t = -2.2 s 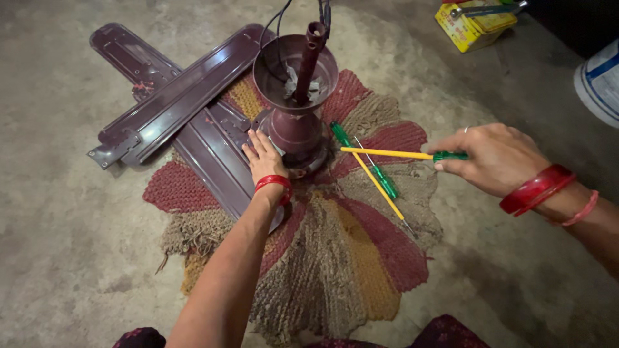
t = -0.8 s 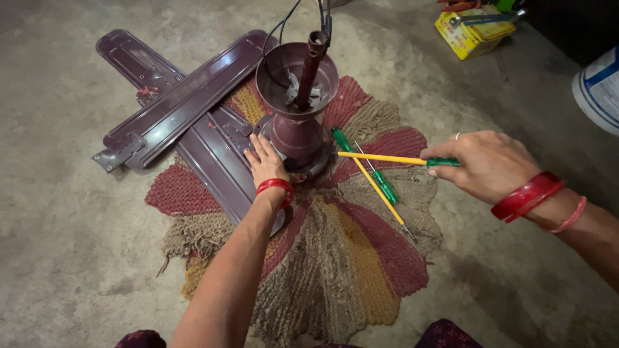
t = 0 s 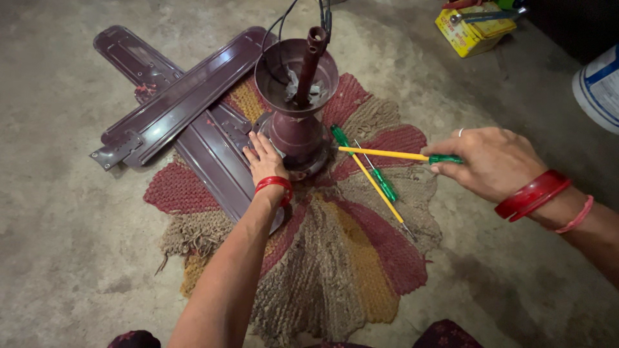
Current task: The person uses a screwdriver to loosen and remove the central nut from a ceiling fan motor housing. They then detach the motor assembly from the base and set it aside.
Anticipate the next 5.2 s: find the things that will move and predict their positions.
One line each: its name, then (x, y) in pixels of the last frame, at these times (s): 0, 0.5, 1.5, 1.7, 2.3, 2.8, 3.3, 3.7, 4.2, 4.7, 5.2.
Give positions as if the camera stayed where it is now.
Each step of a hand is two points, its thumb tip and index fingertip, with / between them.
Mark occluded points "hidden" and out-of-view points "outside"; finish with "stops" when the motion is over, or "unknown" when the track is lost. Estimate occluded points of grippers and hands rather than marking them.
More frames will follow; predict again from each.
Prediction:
long yellow screwdriver with green handle: (407, 156) (405, 158) (401, 144) (399, 134) (390, 137) (378, 130) (370, 125) (370, 126) (381, 134) (386, 135) (375, 123)
maroon ceiling fan motor with downrod: (295, 123) (295, 123) (298, 130) (298, 132) (299, 132) (306, 128) (304, 126) (306, 127) (308, 129) (304, 126) (302, 126)
left hand: (301, 174)/(257, 132) (296, 172)/(258, 135) (273, 162)/(259, 133) (288, 168)/(259, 134) (286, 166)/(259, 135) (273, 159)/(261, 129) (304, 178)/(261, 128) (303, 178)/(262, 129) (283, 162)/(264, 122) (272, 152)/(262, 124) (294, 173)/(261, 126)
right hand: (431, 170)/(428, 157) (427, 174)/(419, 157) (428, 147)/(422, 138) (435, 142)/(417, 129) (425, 139)/(396, 124) (413, 133)/(392, 121) (400, 121)/(402, 124) (393, 126)/(383, 129) (393, 134)/(389, 130) (410, 138)/(409, 102) (409, 117)/(389, 107)

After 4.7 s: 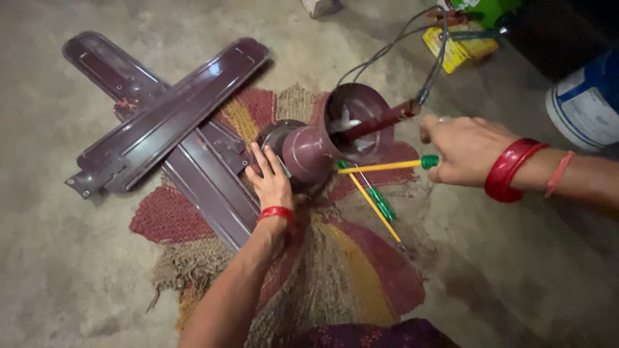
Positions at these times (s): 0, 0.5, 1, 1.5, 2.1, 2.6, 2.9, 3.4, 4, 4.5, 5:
long yellow screwdriver with green handle: (404, 164) (398, 155) (403, 158) (414, 179) (401, 154) (402, 154) (407, 164) (412, 174) (411, 165) (411, 164) (430, 192)
left hand: (275, 173)/(266, 145) (298, 194)/(266, 148) (288, 186)/(268, 148) (276, 175)/(266, 147) (283, 184)/(268, 149) (277, 176)/(268, 149) (275, 176)/(266, 147) (274, 176)/(265, 148) (274, 176)/(265, 147) (270, 178)/(264, 149) (272, 181)/(262, 150)
right hand: (430, 170)/(428, 133) (434, 152)/(412, 140) (426, 161)/(445, 159) (434, 185)/(445, 167) (441, 138)/(422, 131) (423, 161)/(436, 148) (431, 162)/(449, 156) (447, 179)/(446, 160) (438, 173)/(445, 155) (426, 150)/(436, 163) (464, 199)/(461, 190)

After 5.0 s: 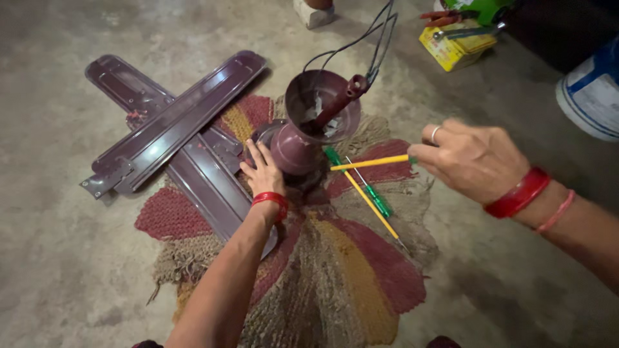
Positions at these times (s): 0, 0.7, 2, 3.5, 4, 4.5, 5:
long yellow screwdriver with green handle: (396, 159) (379, 142) (387, 146) (377, 138) (391, 141) (387, 147) (383, 148)
right hand: (426, 162)/(423, 155) (397, 144)/(407, 133) (426, 136)/(421, 134) (404, 138)/(403, 124) (404, 135)/(427, 134) (421, 140)/(422, 129) (397, 156)/(427, 148)

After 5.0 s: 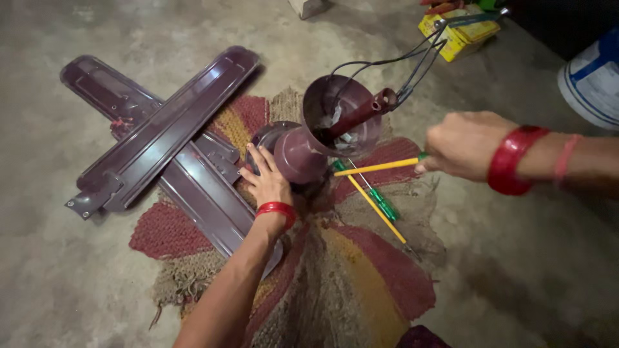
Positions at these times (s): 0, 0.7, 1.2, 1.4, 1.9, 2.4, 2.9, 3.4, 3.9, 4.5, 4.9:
long yellow screwdriver with green handle: (401, 162) (445, 178) (446, 187) (442, 193) (439, 199) (429, 199) (425, 200) (425, 181) (410, 169) (399, 145) (393, 143)
maroon ceiling fan motor with downrod: (306, 151) (281, 135) (293, 135) (286, 137) (284, 135) (285, 136) (286, 138) (288, 141) (290, 142) (288, 142) (294, 142)
left hand: (272, 174)/(259, 146) (323, 196)/(260, 173) (316, 203)/(265, 152) (331, 205)/(272, 165) (300, 171)/(277, 129) (274, 158)/(265, 136) (275, 159)/(261, 135) (276, 159)/(263, 136) (266, 170)/(261, 135) (281, 169)/(238, 151) (282, 170)/(245, 153)
right hand: (419, 173)/(452, 161) (468, 186)/(471, 199) (471, 199)/(470, 210) (474, 206)/(474, 218) (467, 213)/(466, 219) (456, 214)/(458, 213) (449, 214)/(452, 211) (455, 192)/(452, 172) (443, 178)/(456, 168) (438, 135)/(442, 134) (429, 123)/(440, 123)

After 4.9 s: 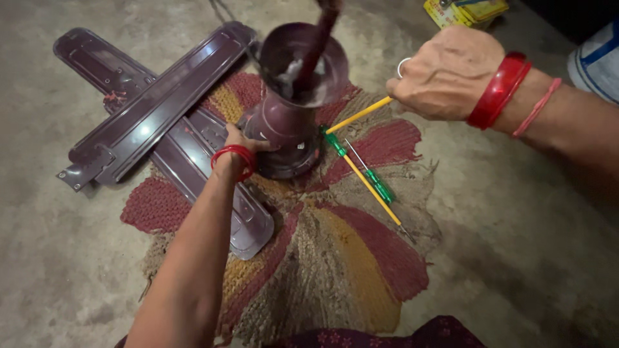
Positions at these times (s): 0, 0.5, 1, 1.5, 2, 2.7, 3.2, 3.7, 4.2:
long yellow screwdriver with green handle: (377, 104) (381, 101) (387, 93) (348, 120) (391, 105) (369, 80) (370, 46) (378, 61) (380, 75)
maroon ceiling fan motor with downrod: (288, 116) (304, 116) (305, 118) (306, 118) (306, 119) (295, 116) (296, 122) (299, 116) (293, 111)
left hand: (276, 143)/(241, 126) (282, 147)/(245, 124) (285, 148)/(247, 125) (285, 148)/(247, 126) (279, 133)/(245, 132) (277, 149)/(231, 131) (279, 145)/(235, 138) (281, 147)/(236, 133) (290, 154)/(271, 145)
right hand: (413, 83)/(423, 83) (414, 75)/(404, 64) (416, 82)/(407, 77) (393, 89)/(417, 84) (407, 62)/(425, 53) outside/(413, 38) outside outside outside

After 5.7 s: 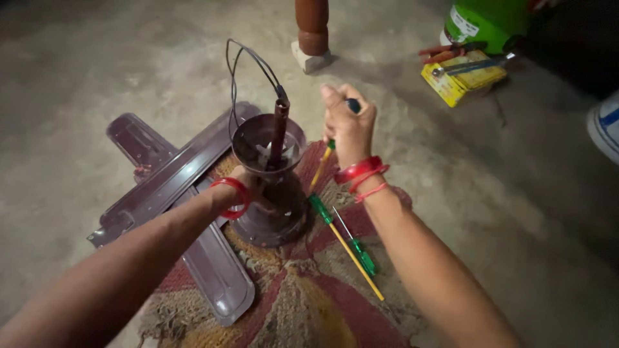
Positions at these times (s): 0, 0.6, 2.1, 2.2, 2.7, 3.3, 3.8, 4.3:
long yellow screwdriver with green handle: (327, 155) (340, 160) (319, 137) (325, 139) (330, 146) (340, 158) (372, 166) (384, 159)
maroon ceiling fan motor with downrod: (272, 186) (282, 196) (258, 175) (255, 173) (257, 165) (259, 156) stops
long yellow screwdriver with green handle: (347, 248) (347, 248) (347, 248) (347, 248) (347, 248) (347, 248) (350, 245) (365, 232)
left hand: (269, 197)/(271, 178) (274, 238)/(268, 190) (279, 219)/(248, 171) (291, 219)/(252, 186) (280, 217)/(250, 168) (285, 217)/(270, 201) (340, 222)/(349, 217) (363, 210)/(367, 211)
right hand: (327, 89)/(333, 111) (369, 97)/(374, 125) (344, 84)/(355, 95) (350, 82)/(360, 94) (361, 80)/(363, 101) (342, 105)/(355, 128) (379, 118)/(391, 141) (390, 114)/(402, 135)

